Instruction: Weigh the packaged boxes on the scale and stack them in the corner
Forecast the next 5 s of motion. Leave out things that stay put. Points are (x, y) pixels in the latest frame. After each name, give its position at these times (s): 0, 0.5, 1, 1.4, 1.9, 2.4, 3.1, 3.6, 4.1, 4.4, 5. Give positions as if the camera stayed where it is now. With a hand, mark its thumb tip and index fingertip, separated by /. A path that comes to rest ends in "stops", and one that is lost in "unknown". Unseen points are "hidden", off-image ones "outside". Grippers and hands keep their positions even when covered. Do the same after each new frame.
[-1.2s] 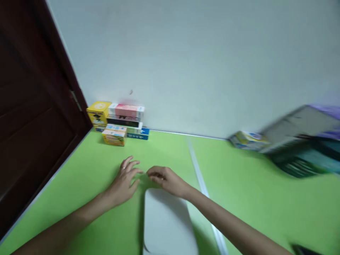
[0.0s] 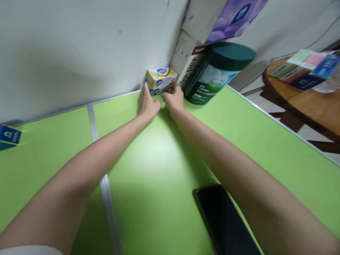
yellow Safeguard soap box: (161, 78) (156, 80) (123, 151) outside outside outside outside stops
white and blue Safeguard soap box: (157, 91) (157, 91) (157, 91) (157, 91) (157, 91) (157, 91) (157, 91) (157, 91) (157, 91) (157, 91) (145, 120)
left hand: (156, 100)/(148, 81) (151, 99)/(143, 79) (108, 196)/(98, 144) outside outside outside outside outside (111, 194)/(126, 174) (143, 115)/(134, 95) (134, 149)/(131, 121)
right hand: (163, 95)/(166, 81) (162, 93)/(166, 76) (151, 197)/(141, 154) outside unknown

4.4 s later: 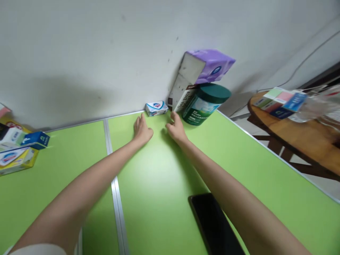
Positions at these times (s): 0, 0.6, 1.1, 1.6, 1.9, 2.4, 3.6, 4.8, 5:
white and blue Safeguard soap box: (157, 108) (151, 134) outside outside (16, 211) (18, 159) (10, 157) stops
left hand: (149, 130)/(143, 113) (142, 157)/(140, 134) outside outside outside (16, 189)/outside (2, 196)/(17, 182) (102, 226)/(106, 192) (175, 171)/(178, 150)
right hand: (166, 125)/(170, 111) (164, 142)/(160, 127) outside outside (15, 230)/(24, 212) (21, 167)/(17, 161) (76, 198)/(79, 197) (167, 185)/(161, 176) (201, 148)/(197, 139)

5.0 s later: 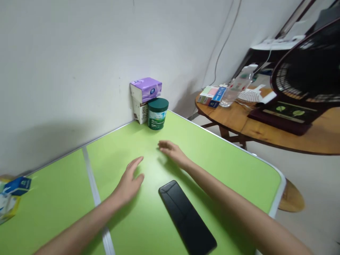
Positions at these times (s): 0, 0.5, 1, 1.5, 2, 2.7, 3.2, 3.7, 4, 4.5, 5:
green lidded tub: (157, 114) (161, 114) (129, 168) outside outside outside outside outside stops
left hand: (142, 173)/(142, 156) (158, 129)/(148, 116) (110, 215)/(102, 165) outside outside outside outside outside outside (141, 141)/(135, 120) (149, 106)/(138, 92)
right hand: (160, 149)/(158, 143) (162, 124)/(161, 114) (114, 206)/(126, 161) outside outside/(52, 252) outside outside outside outside (150, 124)/(146, 115) (156, 92)/(157, 91)

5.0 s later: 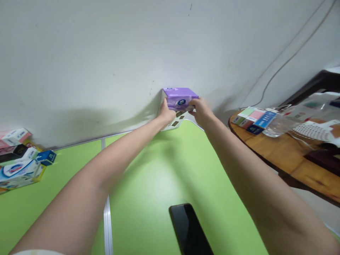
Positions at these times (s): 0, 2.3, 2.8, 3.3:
purple tissue pack: (180, 98) outside outside outside
left hand: (178, 115)/(168, 97) outside outside outside
right hand: (188, 102)/(190, 100) outside/(14, 217) outside outside

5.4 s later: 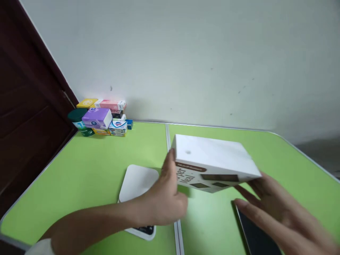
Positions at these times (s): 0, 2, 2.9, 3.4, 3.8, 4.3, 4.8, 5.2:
white Super Meal box: (212, 164) (75, 131) (74, 129) (74, 129) (74, 129) (87, 149) (135, 170) (159, 166)
right hand: (237, 195)/(238, 160) (88, 145)/(99, 133) (152, 192)/(162, 182) (154, 173)/(163, 164) (85, 146)/(96, 132) (109, 172)/(110, 145) (160, 198)/(165, 167) (184, 191)/(181, 157)

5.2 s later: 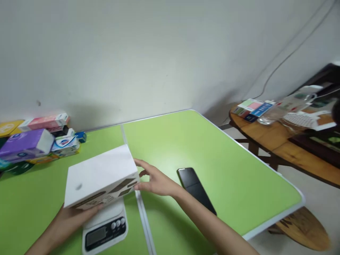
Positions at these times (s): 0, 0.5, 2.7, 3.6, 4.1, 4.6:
purple tissue pack: (27, 145) hidden (30, 149) (100, 193) (167, 180) (193, 123)
white Super Meal box: (102, 180) (186, 114) (183, 104) stops
left hand: (103, 198)/(99, 184) (178, 126)/(170, 115) (19, 162)/(16, 160) (76, 231)/(67, 210) (164, 223)/(157, 187) (190, 134)/(184, 123)
right hand: (134, 187)/(129, 157) (185, 128)/(193, 120) (37, 146)/(44, 152) (117, 196)/(123, 182) unknown

